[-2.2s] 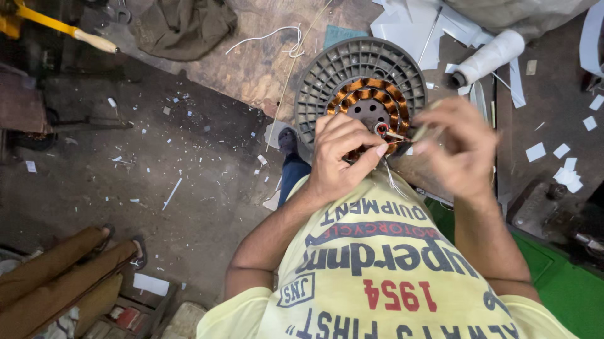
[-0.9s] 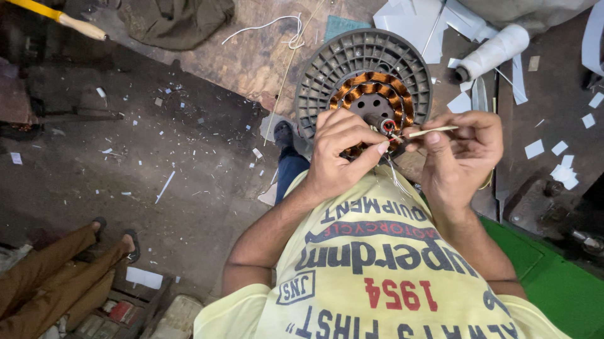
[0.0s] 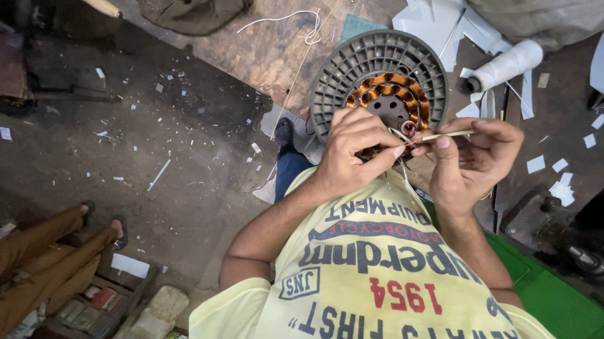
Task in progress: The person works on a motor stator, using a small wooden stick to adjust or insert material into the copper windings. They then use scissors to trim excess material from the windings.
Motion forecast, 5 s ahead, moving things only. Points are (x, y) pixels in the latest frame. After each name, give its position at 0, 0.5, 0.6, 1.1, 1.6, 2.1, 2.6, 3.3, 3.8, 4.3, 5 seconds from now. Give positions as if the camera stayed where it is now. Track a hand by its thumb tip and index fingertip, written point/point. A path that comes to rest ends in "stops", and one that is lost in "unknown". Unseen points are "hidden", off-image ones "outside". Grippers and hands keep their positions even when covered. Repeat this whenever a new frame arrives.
motor stator with copper windings: (387, 113) (385, 113) (385, 114) (385, 109) (385, 113) (401, 111) (446, 107) (383, 98) (396, 98) (398, 104) (389, 106)
thin cream stick-like sleeve: (446, 135) (420, 139) (427, 136) hidden hidden hidden hidden hidden hidden hidden hidden
left hand: (399, 151)/(397, 148) (401, 150)/(393, 144) (391, 148)/(386, 138) (400, 155)/(394, 141) (355, 157)/(357, 153) (403, 169)/(432, 155) (450, 158)/(481, 146) (400, 134)/(404, 127) (419, 145)/(431, 133) (430, 151)/(433, 143) (423, 153)/(424, 146)
right hand: (444, 135)/(476, 128) (418, 141)/(444, 125) (423, 140)/(453, 124) (395, 138)/(428, 107) (422, 166)/(426, 149) (447, 154)/(449, 144) (466, 163)/(473, 155) (417, 149)/(416, 146) (434, 160)/(442, 152) (439, 153)/(439, 150) (419, 142)/(419, 144)

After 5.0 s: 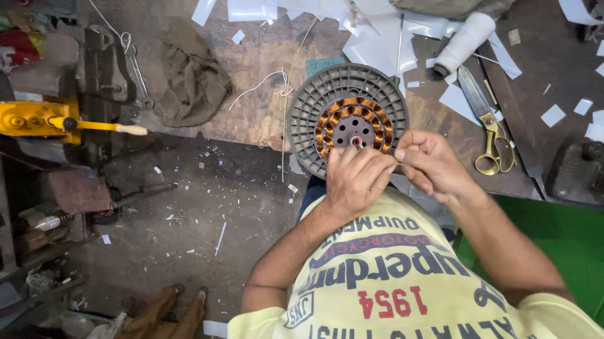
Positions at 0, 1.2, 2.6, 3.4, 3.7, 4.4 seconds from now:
left hand: (394, 167)/(392, 160) (393, 168)/(391, 163) (394, 175)/(395, 167) (393, 178)/(396, 172) stops
right hand: (400, 152)/(402, 154) (408, 178)/(414, 176) (402, 175)/(404, 164) (410, 172)/(403, 176) (404, 176)/(407, 169) (403, 178)/(405, 168)

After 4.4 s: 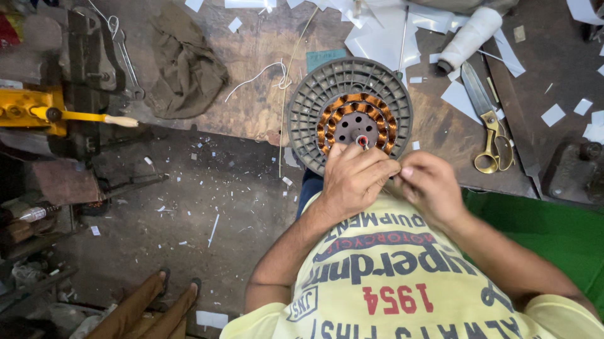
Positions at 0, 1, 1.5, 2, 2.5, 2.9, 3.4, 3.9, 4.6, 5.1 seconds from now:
right hand: (403, 172)/(407, 161) (409, 172)/(414, 164) (407, 169)/(409, 162) (410, 174)/(417, 168) (410, 168)/(413, 162) (415, 172)/(409, 165) (404, 179)/(405, 167) (406, 179)/(404, 171) (422, 168)/(420, 162) (413, 177)/(413, 175)

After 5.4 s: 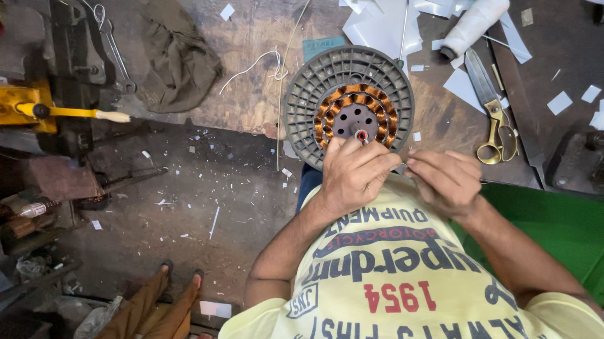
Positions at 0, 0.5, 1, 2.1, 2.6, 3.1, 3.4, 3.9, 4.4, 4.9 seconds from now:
motor stator with copper windings: (357, 123) (357, 124) (359, 125) (359, 122) (358, 121) (347, 115) (351, 116) (357, 112) (359, 113) (353, 110)
left hand: (394, 164)/(397, 159) (391, 168)/(398, 161) (394, 166)/(399, 160) (395, 165)/(400, 159) (389, 167)/(400, 153) (351, 182)/(303, 130) (347, 174)/(316, 123) (339, 167)/(326, 130) (350, 172)/(330, 141) (304, 168)/(306, 142)
right hand: (409, 166)/(414, 162) (410, 166)/(418, 157) (409, 172)/(414, 166) (409, 171)/(415, 161) (431, 166)/(426, 160) (384, 149)/(365, 138) (357, 165)/(355, 153) (362, 159)/(362, 148) (389, 154)/(384, 152) (405, 166)/(380, 143)

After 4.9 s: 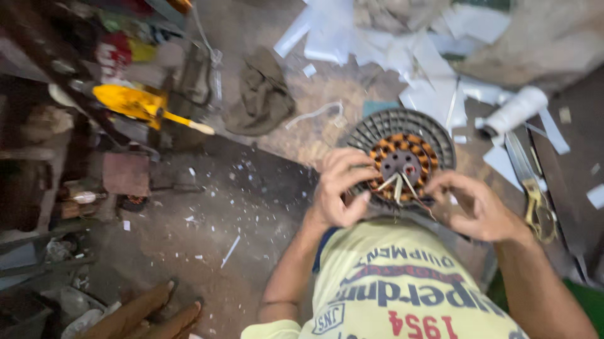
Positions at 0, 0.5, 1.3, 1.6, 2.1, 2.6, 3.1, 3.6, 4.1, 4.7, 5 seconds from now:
motor stator with copper windings: (401, 168) (419, 170) (419, 170) (419, 170) (419, 170) (419, 170) (419, 170) (419, 170) (419, 170) (409, 171) (407, 171)
left hand: (363, 197)/(370, 175) outside outside outside outside outside outside outside outside (366, 223)/(375, 171) (384, 222)/(380, 184)
right hand: (448, 217)/(428, 193) (456, 212)/(452, 193) (448, 208)/(450, 192) (449, 208)/(450, 192) (450, 208)/(452, 191) (448, 210)/(451, 194) (450, 210)/(453, 194) (449, 209)/(450, 191) (452, 210)/(452, 192) (477, 218)/(457, 187) (494, 218)/(477, 190)

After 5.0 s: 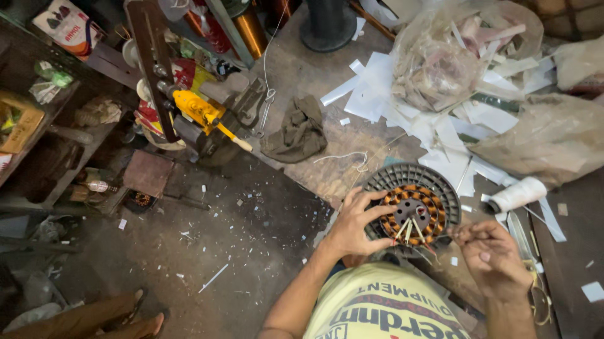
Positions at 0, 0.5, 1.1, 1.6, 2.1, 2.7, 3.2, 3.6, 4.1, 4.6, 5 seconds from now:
motor stator with copper windings: (412, 214) (407, 211) (407, 217) (405, 217) (405, 219) (402, 215) (402, 220) (401, 220) (404, 221) stops
left hand: (390, 244)/(394, 208) (392, 241)/(392, 204) (400, 251)/(403, 226) (405, 251)/(406, 236) (411, 242)/(408, 234) (420, 243)/(422, 235) (420, 237)/(420, 235) (420, 244)/(422, 239) (421, 247)/(423, 241) (422, 248)/(425, 241) (424, 242)/(424, 235)
right hand: (489, 259)/(476, 232) (534, 258)/(525, 243) (424, 250)/(420, 234) (426, 244)/(427, 238) (417, 247)/(419, 237) (432, 236)/(430, 229) (437, 239)/(435, 234) (431, 252)/(434, 239) (433, 249)/(433, 245) (432, 242)/(433, 246) (437, 255)/(434, 247)

